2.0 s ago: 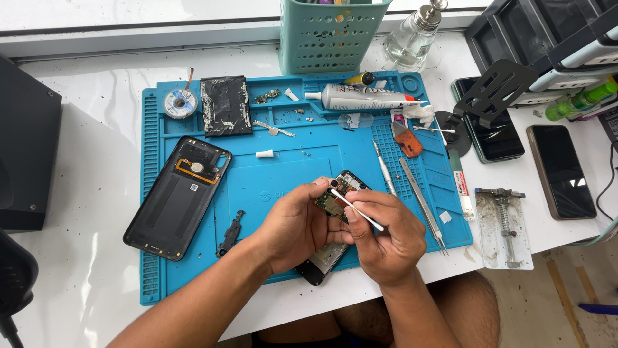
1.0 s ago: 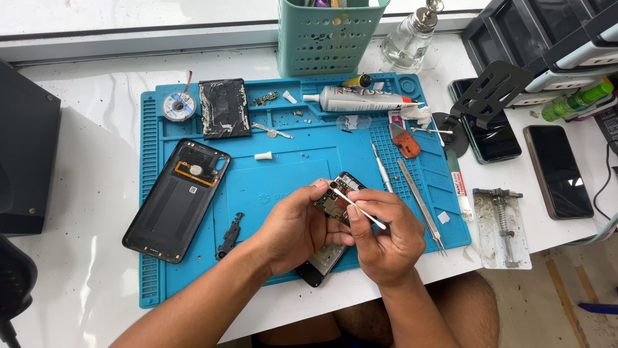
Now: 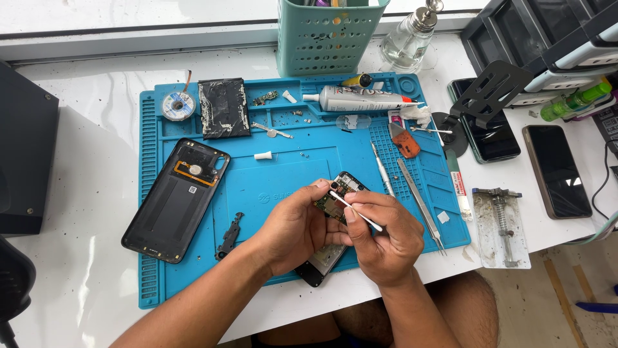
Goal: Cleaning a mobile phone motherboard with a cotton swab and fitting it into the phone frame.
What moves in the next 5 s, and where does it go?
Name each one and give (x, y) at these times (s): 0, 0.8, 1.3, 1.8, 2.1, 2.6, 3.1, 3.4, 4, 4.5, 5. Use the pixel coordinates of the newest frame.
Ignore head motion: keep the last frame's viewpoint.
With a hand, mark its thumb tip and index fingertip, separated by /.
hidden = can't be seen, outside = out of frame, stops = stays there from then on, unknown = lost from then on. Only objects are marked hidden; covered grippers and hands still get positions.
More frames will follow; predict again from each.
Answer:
white cotton swab: (356, 211) (357, 209) (367, 204) (365, 202) (364, 202) (386, 212) (403, 141) (360, 129) (331, 128) stops
green phone motherboard: (336, 204) (337, 204) (340, 203) (340, 204) (340, 204) (345, 200) (351, 212) (350, 215) (351, 214) (346, 204) (342, 201)
left hand: (325, 184)/(348, 191) (326, 184)/(349, 191) (327, 184)/(333, 181) (328, 183)/(336, 184) (327, 184)/(337, 185) (327, 178)/(333, 189) (343, 196)/(352, 205) (343, 196)/(352, 207) (344, 197)/(353, 207) (325, 179)/(353, 191) (318, 181)/(342, 189)
right hand: (348, 207)/(353, 208) (350, 207)/(355, 208) (359, 201)/(364, 202) (358, 200)/(362, 199) (358, 200)/(361, 200) (379, 210)/(385, 211) (399, 145)/(402, 131) (356, 126)/(352, 126) (339, 125)/(335, 126) (384, 152)/(376, 146) (394, 221)/(395, 209)

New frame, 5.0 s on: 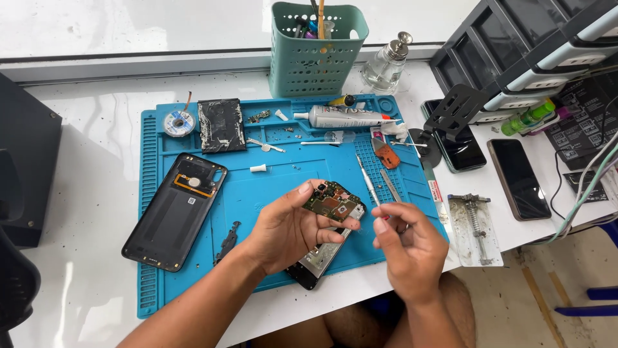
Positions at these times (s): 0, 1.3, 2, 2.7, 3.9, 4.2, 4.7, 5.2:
green phone motherboard: (334, 203) (348, 213) (345, 220) (362, 193) (352, 197) stops
open phone frame with flex cables: (324, 240) (324, 240) (324, 240) (324, 232) (324, 226) (324, 225) (323, 225) (327, 222)
left hand: (312, 186)/(333, 193) (361, 250)/(335, 191) (326, 204)/(347, 207) (344, 244)/(317, 185) (346, 248)/(308, 201) (347, 246)/(309, 200) (345, 242)/(309, 194) (347, 246)/(322, 182)
right hand: (380, 221)/(380, 210) (360, 243)/(354, 233) (374, 227)/(370, 219) (389, 206)/(387, 203) (378, 212)/(375, 208) (378, 211)/(375, 207) (377, 209)/(375, 205) (380, 208)/(376, 202)

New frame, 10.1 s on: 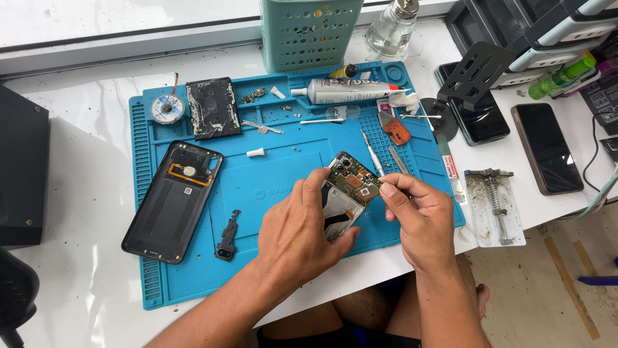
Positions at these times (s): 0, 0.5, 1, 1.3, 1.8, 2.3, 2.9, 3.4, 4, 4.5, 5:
green phone motherboard: (353, 179) (354, 179) (354, 179) (355, 179) (355, 179) (356, 180) (356, 183) (357, 183) (359, 185) (358, 186) (365, 188)
open phone frame with flex cables: (333, 206) (334, 206) (335, 206) (335, 206) (336, 207) (337, 208) (338, 210) (341, 213) (341, 217) (340, 216) (345, 214)
left hand: (352, 232)/(326, 168) (352, 233)/(326, 169) (353, 233)/(327, 171) (353, 232)/(328, 170) (354, 233)/(331, 173) (356, 232)/(333, 175) (357, 235)/(332, 177) (357, 238)/(331, 179) (352, 243)/(322, 177) (349, 242)/(315, 177) (361, 243)/(337, 182)
right hand: (387, 188)/(382, 182) (385, 186)/(380, 182) (386, 184)/(382, 177) (386, 183)/(381, 177) (387, 183)/(383, 179) (386, 186)/(379, 176) (385, 185)/(380, 176) (390, 187)/(384, 178) (398, 194)/(391, 180) (401, 194)/(397, 172) (392, 201)/(389, 177)

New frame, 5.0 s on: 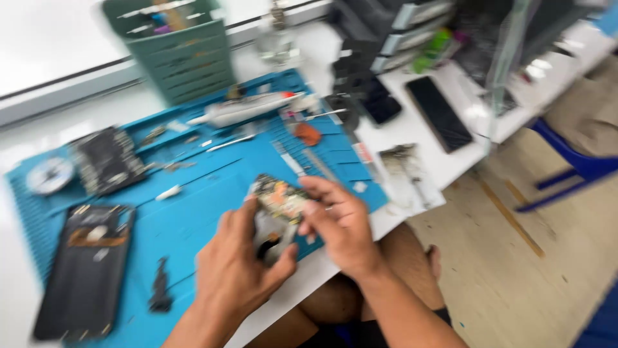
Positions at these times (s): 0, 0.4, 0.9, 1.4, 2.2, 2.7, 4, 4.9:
green phone motherboard: (281, 198) (280, 194) (281, 196) (283, 196) (289, 204) (289, 205) (293, 202) (288, 211)
open phone frame with flex cables: (268, 230) (270, 229) (269, 230) (272, 230) (277, 237) (277, 237) (280, 235) (280, 254)
left hand: (294, 251)/(256, 200) (297, 246)/(256, 193) (297, 250)/(255, 192) (298, 250)/(257, 193) (300, 252)/(267, 201) (301, 253)/(266, 201) (302, 254)/(251, 197) (261, 224)/(278, 229)
right hand: (305, 204)/(300, 181) (305, 200)/(304, 180) (305, 201)/(306, 184) (305, 200)/(308, 187) (303, 191)/(302, 200) (302, 193)/(301, 201) (292, 205)/(297, 196) (285, 209)/(285, 206)

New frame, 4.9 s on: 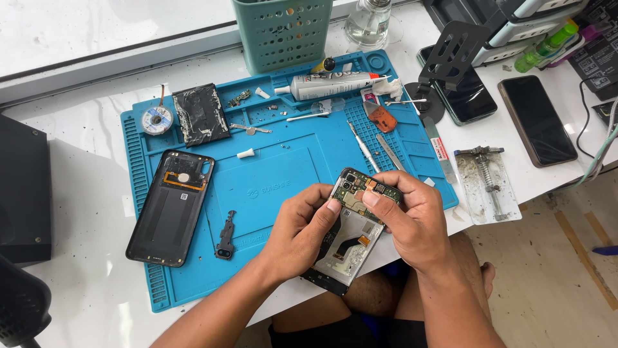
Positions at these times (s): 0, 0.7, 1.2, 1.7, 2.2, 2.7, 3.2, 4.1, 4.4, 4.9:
green phone motherboard: (365, 193) (359, 200) (361, 199) (363, 199) (359, 197) (342, 179) (337, 171) (343, 178) stops
open phone frame with flex cables: (350, 233) (346, 239) (347, 238) (349, 238) (345, 236) (333, 220) (332, 214) (335, 220) stops
left hand: (337, 200)/(350, 209) (332, 208)/(341, 217) (331, 208)/(343, 215) (334, 207)/(343, 217) (331, 201)/(342, 212) (315, 184)/(321, 196) (312, 183)/(324, 187) (323, 189)/(318, 202) (328, 195)/(322, 203) (340, 215)/(342, 180)
right hand: (363, 191)/(362, 187) (358, 196)/(357, 193) (360, 197)/(359, 193) (363, 194)/(362, 189) (376, 200)/(366, 186) (353, 247)/(356, 194) (340, 244)/(347, 201) (338, 245)/(344, 208) (342, 238)/(345, 205) (339, 235)/(343, 205)

